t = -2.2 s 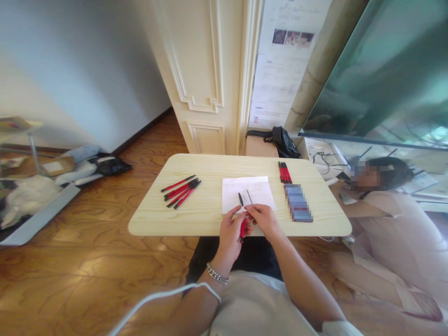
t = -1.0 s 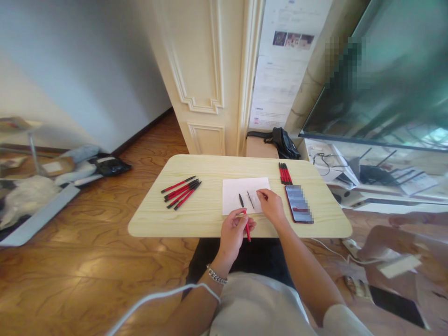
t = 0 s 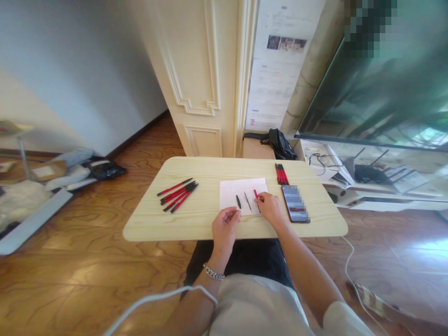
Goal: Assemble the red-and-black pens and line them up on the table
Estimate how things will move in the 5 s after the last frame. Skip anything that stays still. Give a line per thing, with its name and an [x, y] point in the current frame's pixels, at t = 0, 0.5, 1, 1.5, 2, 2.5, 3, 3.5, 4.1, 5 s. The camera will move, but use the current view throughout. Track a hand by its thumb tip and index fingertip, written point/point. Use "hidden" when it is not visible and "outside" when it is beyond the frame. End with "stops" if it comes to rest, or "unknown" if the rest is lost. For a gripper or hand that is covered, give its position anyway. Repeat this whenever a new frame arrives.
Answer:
red pen barrel: [257, 199] [258, 201] [258, 201] [258, 201] [258, 195] [240, 203] [241, 203] [244, 208] [243, 208] [240, 206]
left hand: [240, 212]/[236, 209] [229, 209]/[226, 206] [219, 209]/[218, 207] [221, 210]/[220, 209] [224, 211]/[223, 209] [247, 209]/[246, 204] [245, 211]/[244, 205] [248, 212]/[247, 207] [247, 212]/[247, 207] [244, 210]/[244, 206]
right hand: [257, 199]/[257, 197] [263, 195]/[261, 198] [278, 196]/[271, 200] [268, 195]/[266, 197] [257, 192]/[257, 195] [251, 196]/[248, 196] [252, 198]/[252, 200] [253, 196]/[249, 193] [253, 198]/[248, 195] [248, 200]/[251, 199]

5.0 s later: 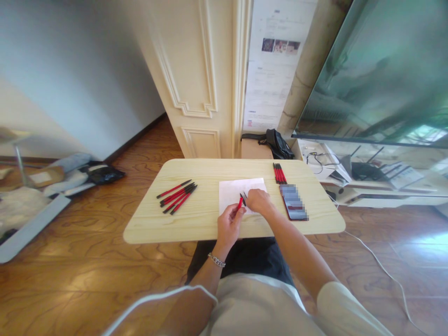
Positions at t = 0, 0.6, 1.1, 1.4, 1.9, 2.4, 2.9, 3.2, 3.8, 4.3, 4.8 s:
thin pen refill: [246, 196] [251, 192] [251, 184] [246, 193] [248, 195] [244, 192] [243, 192] [242, 192] [244, 192] stops
right hand: [247, 200]/[250, 199] [254, 195]/[252, 193] [252, 185]/[250, 186] [246, 198]/[244, 199] [248, 196]/[248, 200] [250, 193]/[248, 193] [250, 195]/[249, 197] [247, 196]/[248, 193] [251, 193]/[248, 192] [252, 183]/[250, 182] [250, 184]/[248, 184]

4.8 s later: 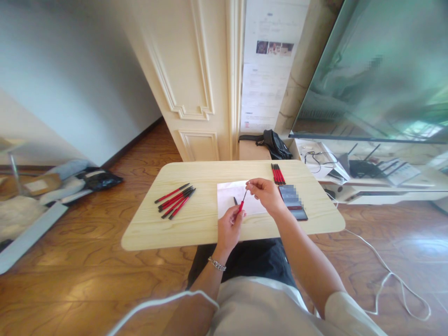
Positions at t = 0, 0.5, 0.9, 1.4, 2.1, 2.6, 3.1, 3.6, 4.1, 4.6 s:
black pen grip tip: [235, 201] [235, 201] [235, 199] [250, 179] [245, 186] [242, 196] [245, 194] [246, 199] stops
left hand: [244, 213]/[243, 206] [242, 213]/[241, 207] [241, 212]/[240, 207] [242, 213]/[241, 208] [243, 213]/[242, 208] [242, 214]/[243, 208] [248, 214]/[244, 213] [249, 216]/[246, 216] stops
right hand: [248, 186]/[246, 186] [242, 197]/[240, 197] [236, 202]/[241, 201] [253, 175]/[252, 171] [246, 183]/[246, 178] [243, 193]/[242, 192] [244, 195]/[245, 196] stops

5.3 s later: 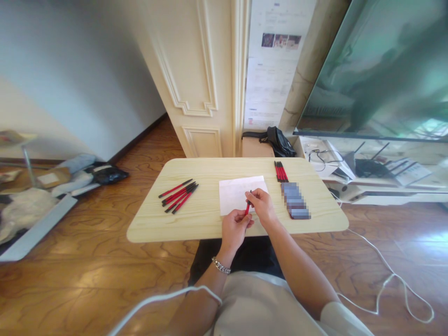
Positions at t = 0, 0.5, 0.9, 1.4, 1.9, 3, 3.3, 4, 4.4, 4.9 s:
red pen barrel: [247, 211] [246, 209] [248, 205] [265, 193] [268, 197] [272, 193] [263, 193] [255, 200] [254, 200] [263, 195]
black pen grip tip: [250, 196] [248, 195] [253, 188] [248, 191] [256, 208] [259, 205] [248, 197] [243, 201] [242, 202] [248, 202]
left hand: [252, 215]/[249, 215] [250, 212]/[247, 212] [251, 212]/[247, 206] [232, 204]/[232, 202] [227, 204]/[227, 201] [231, 209]/[230, 202] stops
right hand: [248, 192]/[250, 199] [247, 194]/[246, 196] [251, 199]/[248, 199] [266, 188]/[259, 191] [279, 182]/[267, 190] [286, 180]/[273, 189] [272, 182]/[258, 191] [244, 200]/[243, 202] [244, 201]/[243, 203] [258, 188]/[253, 197]

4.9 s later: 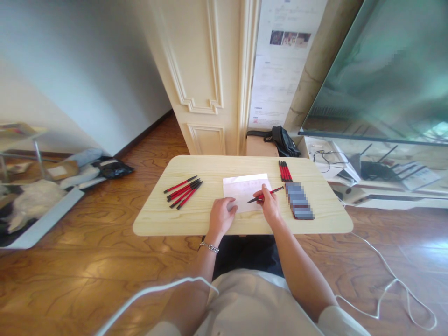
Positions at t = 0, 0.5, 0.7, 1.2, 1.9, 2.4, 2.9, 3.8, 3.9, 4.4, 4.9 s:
red pen barrel: [267, 194] [272, 196] [272, 197] [263, 195] [252, 206] [266, 199] [295, 171] [290, 172] stops
black pen grip tip: [252, 201] [261, 209] [261, 210] [250, 204] [240, 194] [258, 185] [293, 162] hidden hidden hidden hidden
left hand: [235, 206]/[236, 201] [236, 207]/[236, 201] [235, 207]/[236, 201] [236, 205]/[236, 200] [250, 199]/[248, 204] [265, 193]/[262, 196] [232, 198]/[228, 196] [232, 198]/[229, 197] [232, 198]/[228, 197] [225, 200]/[224, 199] [195, 195]/[192, 196]
right hand: [262, 187]/[257, 196] [285, 182]/[275, 198] [286, 181]/[272, 191] [277, 182]/[276, 184] [258, 212]/[257, 211] [270, 205]/[267, 204] [294, 173]/[297, 174] [290, 173]/[293, 177] [291, 170]/[294, 175] [255, 197]/[253, 198] [255, 198]/[252, 198]

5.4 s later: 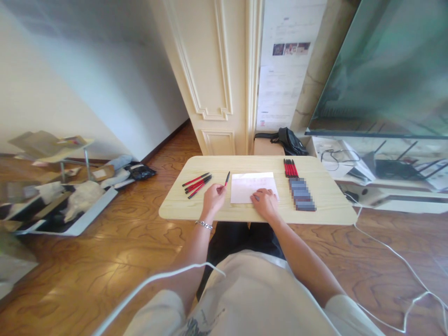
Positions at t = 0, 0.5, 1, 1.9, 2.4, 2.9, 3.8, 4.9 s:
red-and-black pen: [225, 185] [251, 193] [250, 200] [256, 197] [258, 197] [258, 197] [254, 198] [251, 199]
left hand: [227, 188]/[226, 190] [253, 195]/[252, 192] [254, 196]/[254, 199] [251, 196]/[251, 196] [241, 201]/[243, 200] [241, 200]/[242, 198] [255, 192]/[256, 195] [254, 194]/[257, 200]
right hand: [254, 197]/[253, 197] [257, 181]/[255, 181] [250, 183]/[250, 188] [254, 181]/[259, 185] [270, 196]/[267, 196] [263, 186]/[263, 188] [255, 183]/[253, 186] [254, 182]/[251, 185]

